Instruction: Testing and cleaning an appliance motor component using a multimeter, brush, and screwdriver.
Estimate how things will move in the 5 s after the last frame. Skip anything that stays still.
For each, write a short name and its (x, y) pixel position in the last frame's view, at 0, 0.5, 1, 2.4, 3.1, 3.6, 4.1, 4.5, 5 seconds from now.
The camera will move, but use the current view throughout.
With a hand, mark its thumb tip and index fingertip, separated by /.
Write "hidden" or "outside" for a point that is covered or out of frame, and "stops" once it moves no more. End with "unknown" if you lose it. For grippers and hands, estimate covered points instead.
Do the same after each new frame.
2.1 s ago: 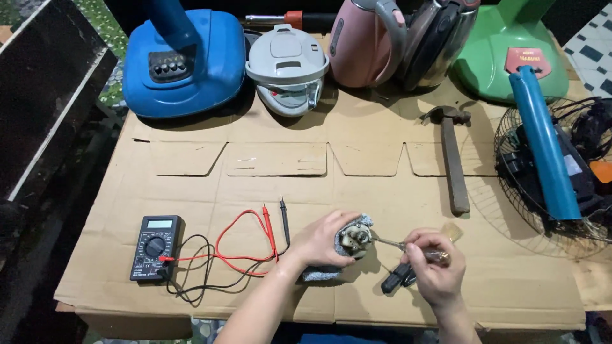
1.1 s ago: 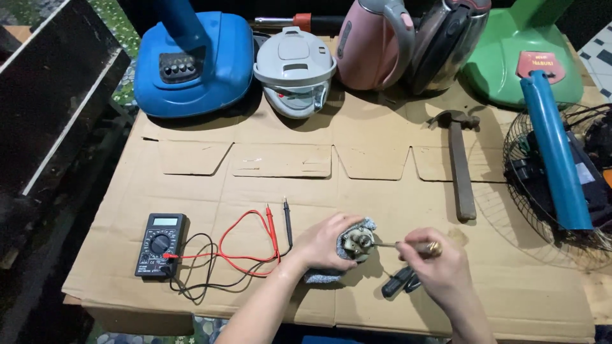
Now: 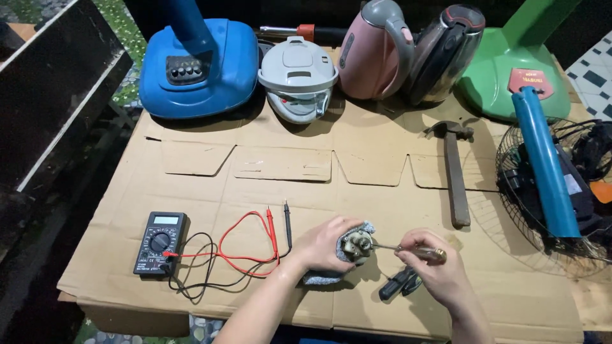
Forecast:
screwdriver with clear amber handle: (419, 252) (416, 254) (414, 245) (417, 241) (400, 235) (398, 227) (399, 237) (401, 220) (399, 225)
right hand: (401, 257)/(403, 251) (401, 259)/(406, 249) (397, 248)/(404, 242) (402, 249)/(401, 241) (387, 239)/(388, 234) (383, 233)/(385, 227) (383, 242)/(383, 235) (386, 229)/(407, 197) (393, 227)/(407, 207)

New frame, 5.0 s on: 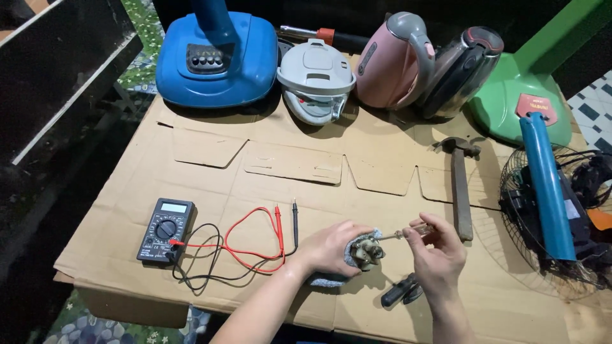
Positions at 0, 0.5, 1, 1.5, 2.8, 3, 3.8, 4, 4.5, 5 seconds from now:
right hand: (405, 233)/(422, 214) (397, 240)/(403, 226) (391, 241)/(398, 231) (395, 240)/(404, 237) (396, 245)/(405, 229) (397, 244)/(406, 233) (404, 244)/(413, 228) (401, 244)/(408, 233) (398, 244)/(403, 235) (397, 246)/(403, 237)

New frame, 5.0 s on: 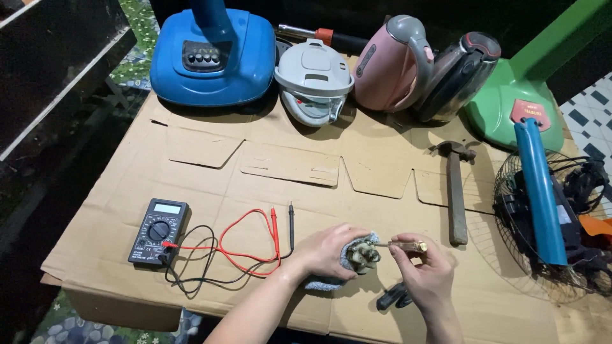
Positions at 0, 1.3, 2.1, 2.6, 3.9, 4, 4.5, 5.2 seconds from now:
screwdriver with clear amber handle: (405, 246) (407, 251) (414, 254) (409, 257) (410, 245) (398, 253) (393, 241) (390, 241)
left hand: (351, 275)/(367, 233) (338, 280)/(360, 222) (345, 270)/(369, 234) (338, 274)/(368, 239) (339, 274)/(368, 241) (337, 274)/(366, 242) stops
right hand: (393, 248)/(399, 239) (393, 254)/(398, 244) (401, 256)/(408, 245) (397, 260)/(398, 249) (400, 252)/(399, 240) (388, 256)/(388, 245) (379, 246)/(385, 235) (374, 246)/(382, 237)

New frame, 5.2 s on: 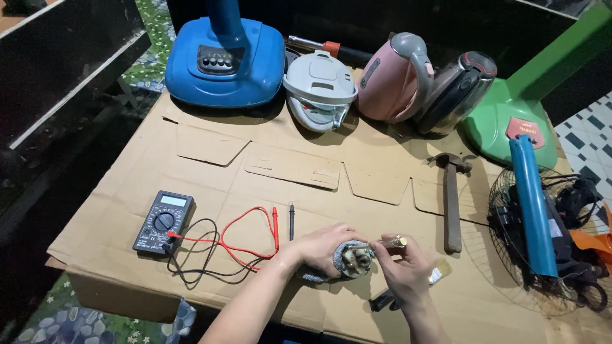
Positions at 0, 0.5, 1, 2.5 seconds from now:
screwdriver with clear amber handle: (390, 243) (387, 239) (389, 235) (385, 264)
right hand: (375, 247)/(383, 239) (370, 242)/(378, 238) (374, 241)/(380, 233) (375, 272)/(376, 259)

